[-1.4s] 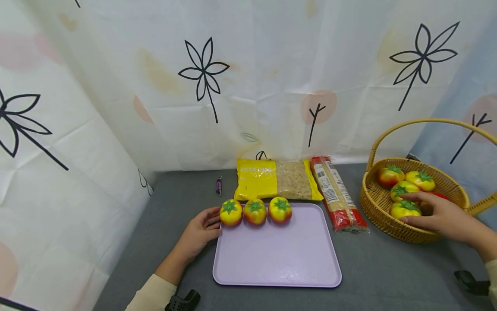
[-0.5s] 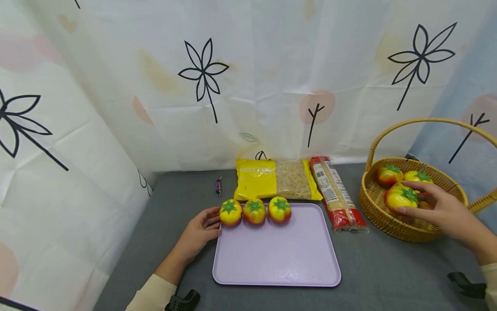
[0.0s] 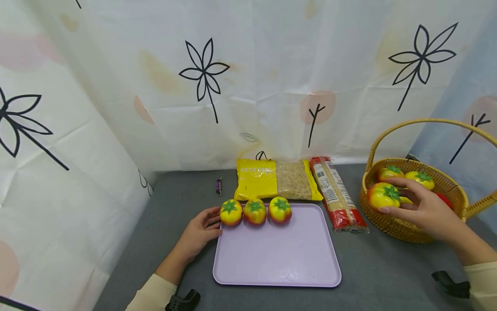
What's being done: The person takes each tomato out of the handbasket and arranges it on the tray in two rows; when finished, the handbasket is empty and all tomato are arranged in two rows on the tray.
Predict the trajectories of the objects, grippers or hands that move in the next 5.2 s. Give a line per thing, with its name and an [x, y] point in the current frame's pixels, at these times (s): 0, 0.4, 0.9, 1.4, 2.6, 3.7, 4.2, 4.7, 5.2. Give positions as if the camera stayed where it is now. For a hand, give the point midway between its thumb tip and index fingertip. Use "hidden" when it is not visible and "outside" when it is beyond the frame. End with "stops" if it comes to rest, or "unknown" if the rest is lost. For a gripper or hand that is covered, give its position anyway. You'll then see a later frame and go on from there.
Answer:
yellow-red tomato: [384, 197] [355, 207] [327, 216] [311, 216] [303, 209] stops
right hand: [383, 194] [355, 205] [324, 215] [307, 214] [299, 207] [323, 190] [346, 179] [387, 172] [419, 170]

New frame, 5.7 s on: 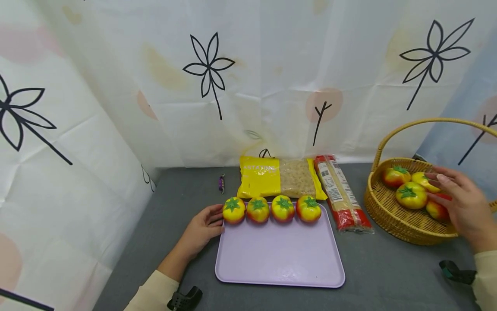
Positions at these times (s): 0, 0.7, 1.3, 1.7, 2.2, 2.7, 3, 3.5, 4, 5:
yellow-red tomato: [412, 196] [406, 199] [405, 200] [404, 200] [406, 197] [416, 188] [411, 186] [389, 183] [358, 193] [296, 220]
right hand: [434, 172] [409, 185] [409, 192] [403, 196] [405, 193] [415, 185] [411, 182] [387, 184] [356, 195] [293, 222]

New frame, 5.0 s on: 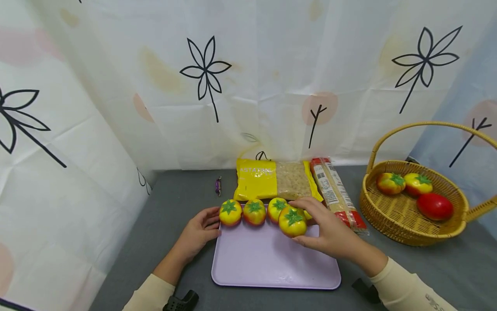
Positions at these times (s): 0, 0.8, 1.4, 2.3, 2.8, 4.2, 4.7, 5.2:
yellow-red tomato: [293, 222] [255, 244] [237, 240] stops
right hand: [290, 223] [251, 246] [232, 240] [229, 240] [230, 239] [285, 204] [321, 188] [359, 175]

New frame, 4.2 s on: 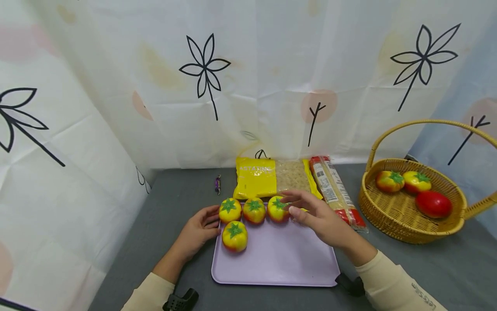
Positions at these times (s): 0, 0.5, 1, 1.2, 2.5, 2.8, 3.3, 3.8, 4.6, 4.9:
red-yellow tomato: [433, 204] [433, 204] [433, 204] [433, 204] [433, 204] [433, 204] [431, 203] [419, 198] [401, 200] [403, 197]
right hand: [284, 202] [320, 185] [358, 172] [371, 168] [444, 165] [448, 167] [444, 171] [421, 179] [399, 195] [400, 193]

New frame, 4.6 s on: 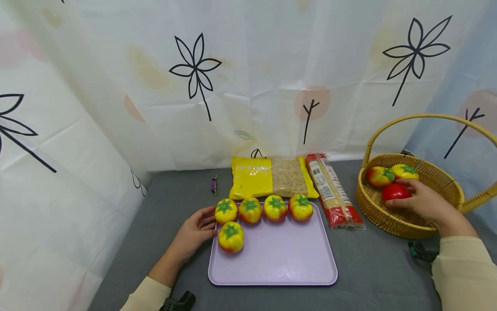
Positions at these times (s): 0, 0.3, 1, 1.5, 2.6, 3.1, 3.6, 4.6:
red-yellow tomato: [397, 196] [399, 193] [400, 185] [395, 181] [363, 177] [339, 185] [312, 200] [275, 228]
right hand: [396, 191] [396, 189] [399, 181] [390, 177] [363, 173] [338, 184] [311, 201] [270, 228]

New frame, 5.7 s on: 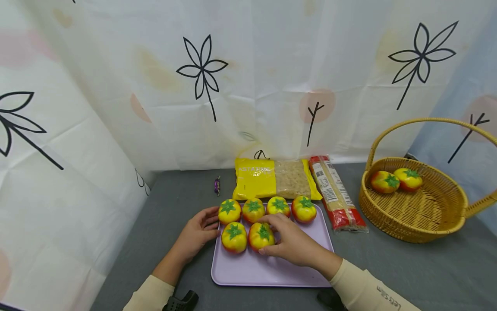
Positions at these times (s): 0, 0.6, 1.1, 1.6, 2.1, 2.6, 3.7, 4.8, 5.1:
right hand: [256, 238] [257, 236] [264, 226] [291, 198] [320, 176] [349, 159] [403, 153] [378, 183] [377, 184]

